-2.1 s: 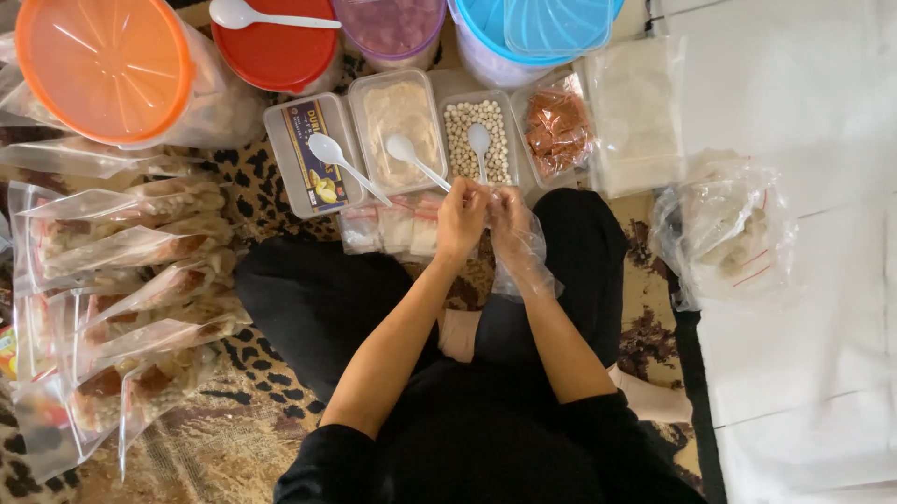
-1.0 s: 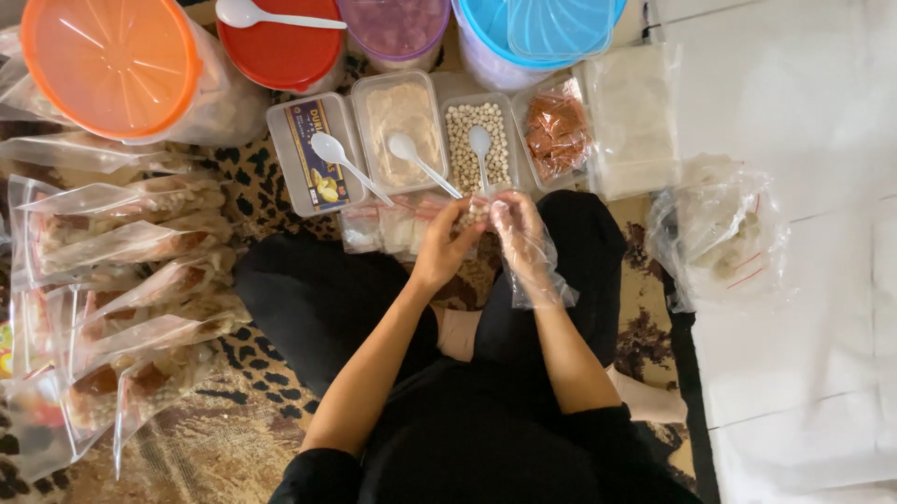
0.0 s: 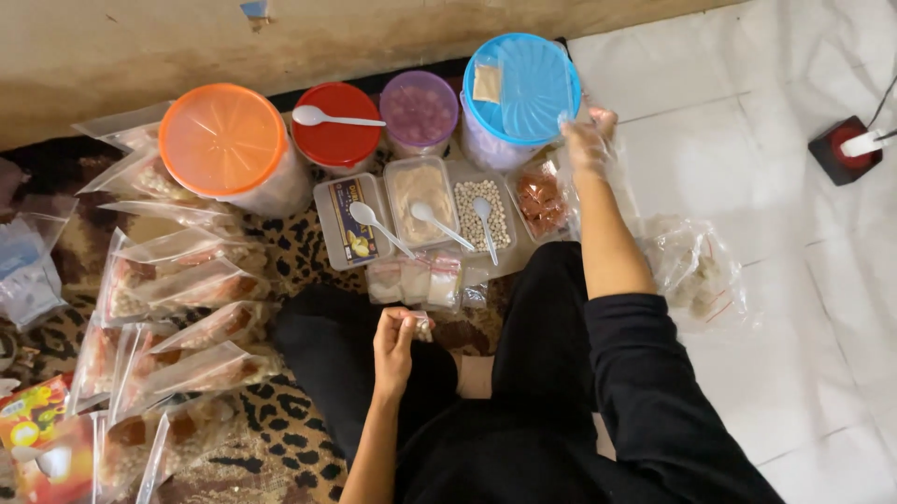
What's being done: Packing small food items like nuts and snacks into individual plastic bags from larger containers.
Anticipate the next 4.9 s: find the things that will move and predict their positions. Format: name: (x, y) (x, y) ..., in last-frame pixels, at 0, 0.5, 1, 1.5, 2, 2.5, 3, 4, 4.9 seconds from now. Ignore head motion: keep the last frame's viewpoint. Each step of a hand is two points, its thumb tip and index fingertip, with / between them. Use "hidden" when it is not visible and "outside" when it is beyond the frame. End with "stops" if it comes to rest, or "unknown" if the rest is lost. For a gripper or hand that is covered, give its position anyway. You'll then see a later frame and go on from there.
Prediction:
small zip bag of white nuts: (422, 328) (432, 326) (444, 318) (446, 317) (450, 293) (435, 320) (437, 297) (476, 281) (449, 275)
clear rectangular lid: (541, 104) (508, 213) (487, 211) stops
left hand: (410, 314)/(414, 314) (421, 313)/(425, 312) (433, 307)/(435, 306) (435, 306)/(437, 304) (446, 276)/(443, 277) (438, 308)/(430, 301) (424, 283)/(424, 282) (470, 260)/(465, 259) (456, 255)/(451, 251)
right hand: (562, 119)/(592, 111) (540, 248)/(547, 230) (511, 234)/(519, 216) (509, 228)/(510, 214) (465, 283)/(461, 268) (432, 314)/(438, 307) (434, 290)/(442, 282) (482, 258)/(486, 258) (449, 252)/(451, 254)

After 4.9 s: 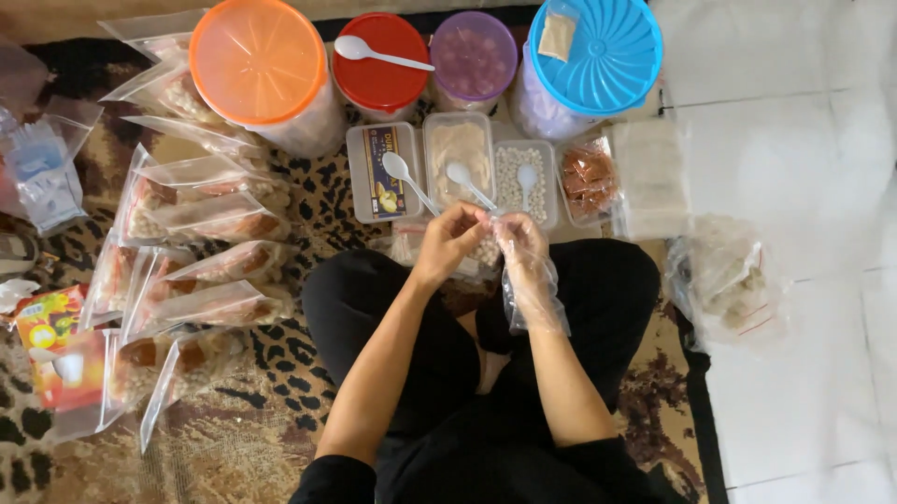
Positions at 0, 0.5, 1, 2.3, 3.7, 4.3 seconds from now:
small zip bag of white nuts: (485, 245) (477, 248) (478, 242) (487, 232) (553, 37) (555, 30)
left hand: (495, 225)/(489, 219) (484, 224)/(483, 221) (480, 217)/(478, 213) (495, 237)/(477, 212) (451, 207)/(449, 203) (452, 210)/(448, 206)
right hand: (490, 220)/(491, 224) (486, 224)/(485, 229) (492, 219)/(497, 222) (493, 209)/(487, 215) (527, 51)/(545, 5) (683, 67)/(691, 54)

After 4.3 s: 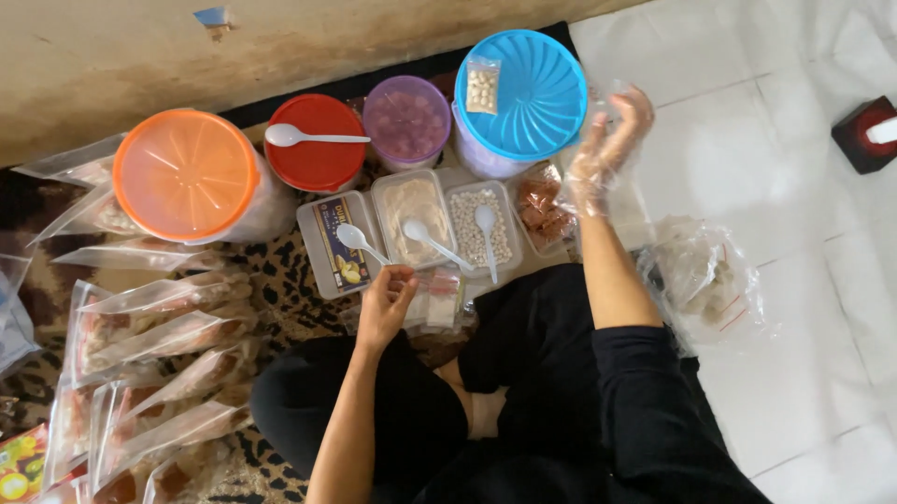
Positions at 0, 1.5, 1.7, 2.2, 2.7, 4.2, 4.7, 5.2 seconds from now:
clear zip bag with red strip: hidden hidden (590, 110) (612, 136) (491, 265) (411, 287) (430, 297) (461, 367)
left hand: (415, 280)/(411, 274) (415, 263)/(411, 260) (412, 264)/(408, 261) (412, 271)/(408, 262) (464, 286)/(448, 270) (427, 287)/(421, 286) (439, 296)/(435, 293) (436, 358)/(453, 364)
right hand: (605, 118)/(611, 100) (575, 135)/(582, 126) (596, 109)/(599, 111) (664, 145)/(643, 145) (552, 257)/(519, 255) (586, 90)/(587, 94) (557, 240)/(563, 229) (450, 356)/(454, 346)

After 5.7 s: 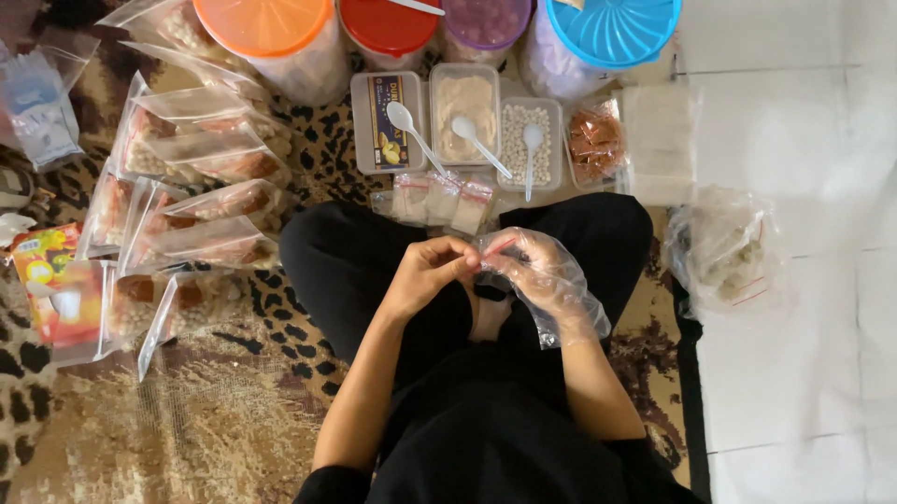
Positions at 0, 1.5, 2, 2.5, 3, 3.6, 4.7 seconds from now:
clear zip bag with red strip: (485, 269) (499, 283) (495, 273) (481, 240) (467, 249) (479, 236) (492, 247)
left hand: (483, 260)/(482, 259) (490, 281)/(493, 273) (485, 267)/(489, 264) (478, 256)/(475, 249) (467, 263)/(460, 268) (476, 272)/(466, 278) (502, 287)/(497, 215)
right hand: (478, 259)/(480, 249) (491, 276)/(495, 269) (491, 263)/(495, 255) (476, 242)/(497, 218) (466, 261)/(476, 267) (492, 237)/(498, 228) (495, 239)/(493, 227)

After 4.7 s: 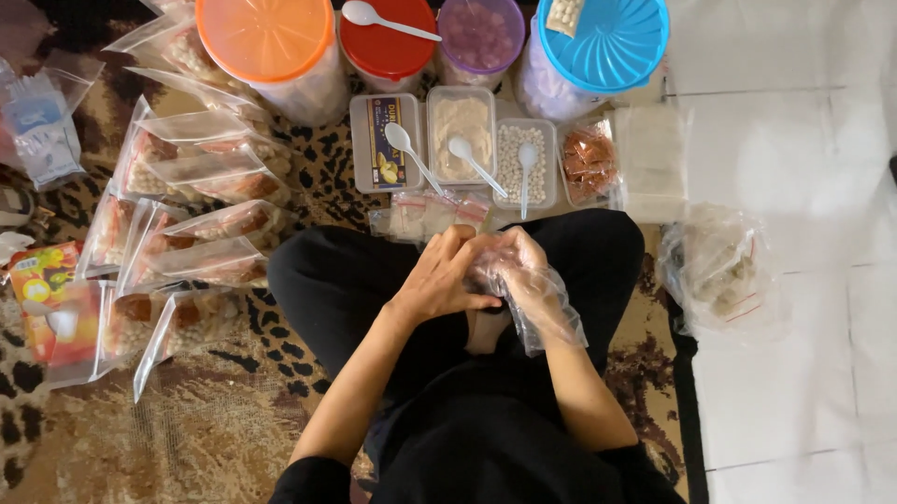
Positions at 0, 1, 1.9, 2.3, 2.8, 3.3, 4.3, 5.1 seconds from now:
clear zip bag with red strip: (488, 269) (433, 179) (416, 161) (418, 164) (420, 159) (415, 157) (423, 153) (424, 153)
round purple lid: (479, 32) (479, 32) (481, 7) outside (624, 28) stops
white plastic spoon: (384, 22) (384, 22) (384, 22) (384, 22) (384, 22) (390, 19) (494, 49) (477, 48)
left hand: (498, 307)/(493, 237) (427, 157)/(411, 132) (414, 139)/(414, 127) (405, 133)/(412, 127) (417, 137)/(413, 128) (414, 136)/(410, 129) (393, 123)/(420, 121) (434, 151)/(426, 124)
right hand: (491, 260)/(489, 249) (476, 149)/(480, 132) (463, 52)/(470, 37) outside (533, 29)/(543, 13) (390, 29)/outside (494, 43)/(494, 49) (480, 46)/(477, 42)

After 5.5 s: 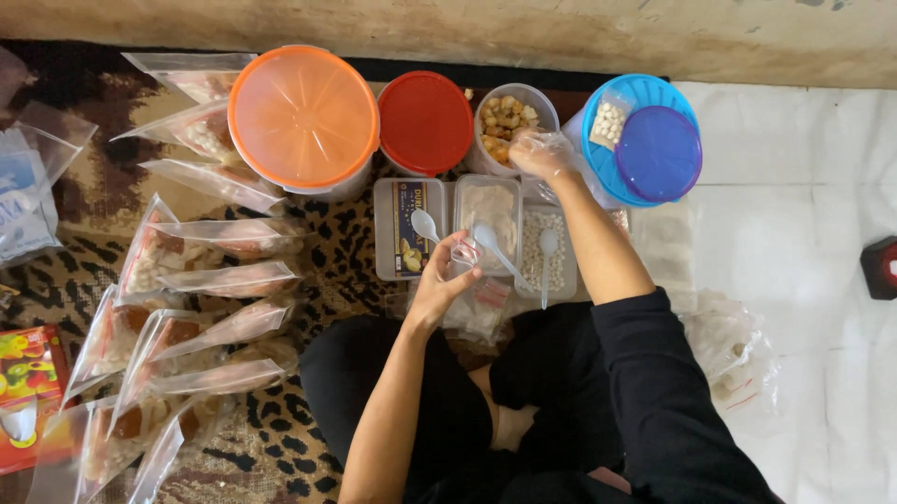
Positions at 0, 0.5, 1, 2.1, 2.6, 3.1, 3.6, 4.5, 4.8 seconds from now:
clear zip bag with red strip: (464, 263) (466, 264) (464, 262) (467, 263) (466, 264) (485, 281) (493, 277) (493, 264) (492, 255)
white plastic spoon: (516, 148) (526, 154) (527, 159) (518, 155) (521, 180) (504, 269) (515, 271) (531, 268) (538, 266)
left hand: (482, 274)/(463, 230) (489, 280)/(461, 231) (486, 277)/(458, 231) (489, 278)/(461, 233) (486, 277)/(461, 233) (495, 286)/(485, 246) (511, 301)/(473, 234) (455, 252)/(477, 254) (456, 252)/(478, 249)
right hand: (518, 148)/(525, 154) (531, 141)/(547, 154) (520, 160)/(529, 162) (523, 150)/(518, 156) (521, 185)/(518, 194) (501, 267)/(501, 257) (515, 268)/(511, 267) (561, 278)/(538, 257) (556, 273)/(560, 277)

